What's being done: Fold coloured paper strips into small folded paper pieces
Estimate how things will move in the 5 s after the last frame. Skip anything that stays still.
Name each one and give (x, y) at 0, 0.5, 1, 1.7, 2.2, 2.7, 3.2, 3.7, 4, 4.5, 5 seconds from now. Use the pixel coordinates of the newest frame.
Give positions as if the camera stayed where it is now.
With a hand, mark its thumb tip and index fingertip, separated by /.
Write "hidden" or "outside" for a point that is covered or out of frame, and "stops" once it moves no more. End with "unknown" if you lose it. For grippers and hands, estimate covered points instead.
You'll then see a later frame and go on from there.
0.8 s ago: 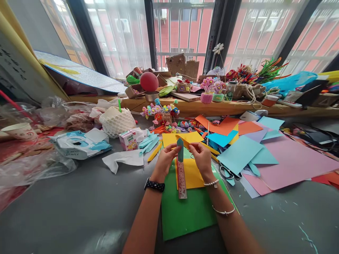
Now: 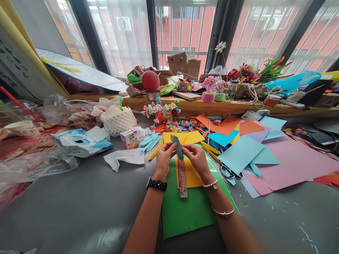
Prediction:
teal and yellow folded paper stack: (179, 148) (180, 148) (177, 148) (180, 148) (182, 150) (183, 151) (187, 154) stops
left hand: (177, 144)/(176, 144) (179, 145)/(177, 145) (178, 145)/(175, 145) (181, 146)/(178, 145) (182, 148)/(181, 146) (182, 149)/(182, 147) (184, 149)/(185, 148) (188, 150)/(190, 148) (190, 151)/(192, 150) (189, 151)/(192, 148) (171, 144)/(172, 144)
right hand: (183, 149)/(181, 148) (184, 149)/(183, 150) (182, 151)/(180, 152) (182, 149)/(181, 152) (183, 149)/(182, 153) (184, 147)/(184, 145) (186, 146)/(184, 145) (188, 145)/(190, 149) (189, 143)/(192, 150) (189, 145)/(188, 148) (190, 144)/(188, 147)

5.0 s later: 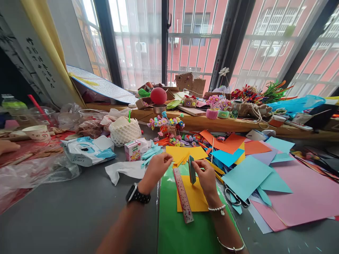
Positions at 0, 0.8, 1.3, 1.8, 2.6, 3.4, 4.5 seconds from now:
red folded paper piece: hidden hidden (184, 167) (190, 170) (186, 168) (188, 169) (193, 166)
left hand: (175, 159)/(176, 159) (164, 137)/(164, 139) (186, 153)/(185, 156) (194, 160)/(193, 162) (188, 156)/(187, 158) (187, 155)/(187, 157) (191, 162)/(195, 159)

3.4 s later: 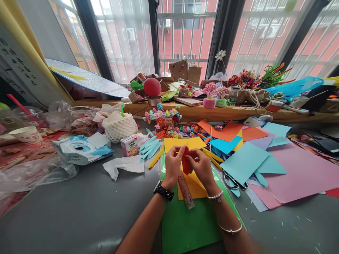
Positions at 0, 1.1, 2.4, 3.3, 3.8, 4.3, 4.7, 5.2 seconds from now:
red folded paper piece: (186, 160) (191, 156) (188, 153) (182, 155) (181, 155) stops
left hand: (185, 147)/(185, 149) (189, 153)/(193, 150) (189, 156)/(190, 151) (182, 152)/(183, 150) (181, 152)/(183, 150) (179, 150)/(180, 149) stops
right hand: (187, 155)/(187, 154) (192, 151)/(194, 149) (190, 155)/(189, 150) unknown

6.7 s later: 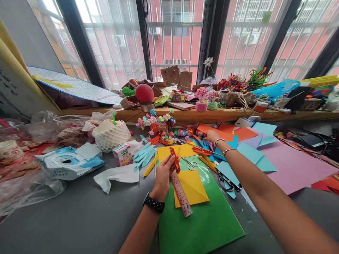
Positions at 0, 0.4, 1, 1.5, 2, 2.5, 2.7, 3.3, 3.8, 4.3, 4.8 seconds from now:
red folded paper piece: (175, 159) (175, 160) (175, 161) (173, 161) (174, 161) (175, 161) (175, 160) (167, 158) (167, 159) (168, 158) (171, 158)
purple folded paper piece: hidden hidden hidden hidden hidden hidden hidden hidden (178, 182) (180, 182) (184, 168)
left hand: (175, 158)/(176, 155) (176, 158)/(176, 155) (175, 158)/(176, 156) (174, 158)/(175, 156) (174, 158)/(175, 156) (175, 158)/(176, 154) (175, 158)/(177, 155) (169, 156)/(169, 154) (168, 156)/(167, 153) (169, 156)/(168, 153) (172, 156)/(172, 153)
right hand: (204, 139)/(204, 138) (201, 138)/(202, 137) (205, 134)/(205, 129) (201, 137)/(201, 137) (199, 143)/(201, 144) (200, 145)/(200, 145) (200, 143)/(201, 145) (178, 170)/(180, 172) (179, 175)/(181, 174) (186, 188)/(188, 181) (182, 175)/(188, 171)

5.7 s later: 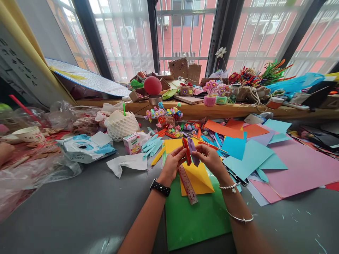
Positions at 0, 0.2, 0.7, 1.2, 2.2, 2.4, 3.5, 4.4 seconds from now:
left hand: (187, 150)/(188, 146) (189, 151)/(191, 148) (188, 152)/(189, 149) (190, 153)/(191, 149) (193, 155)/(196, 149) (193, 156)/(196, 151) (196, 156)/(194, 160) (196, 157)/(195, 164)

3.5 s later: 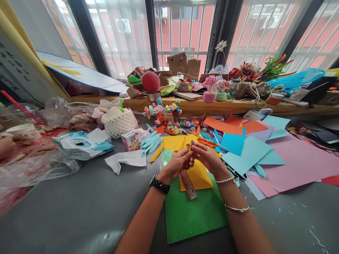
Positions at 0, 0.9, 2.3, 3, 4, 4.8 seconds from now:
purple folded paper piece: (191, 152) (192, 152) (171, 145) (157, 146) (169, 148) (178, 147)
yellow-orange folded paper piece: hidden hidden (179, 145) (179, 145) (180, 153) (190, 152)
left hand: (195, 152)/(193, 157) (194, 154)/(194, 160) (175, 151)/(172, 154) (156, 152)/(153, 152) (181, 152)/(179, 155) (153, 141)/(152, 143)
right hand: (193, 148)/(187, 147) (192, 149)/(190, 155) (189, 148)/(185, 150) (187, 148)/(184, 156) (184, 152)/(180, 153) (190, 147)/(189, 151)

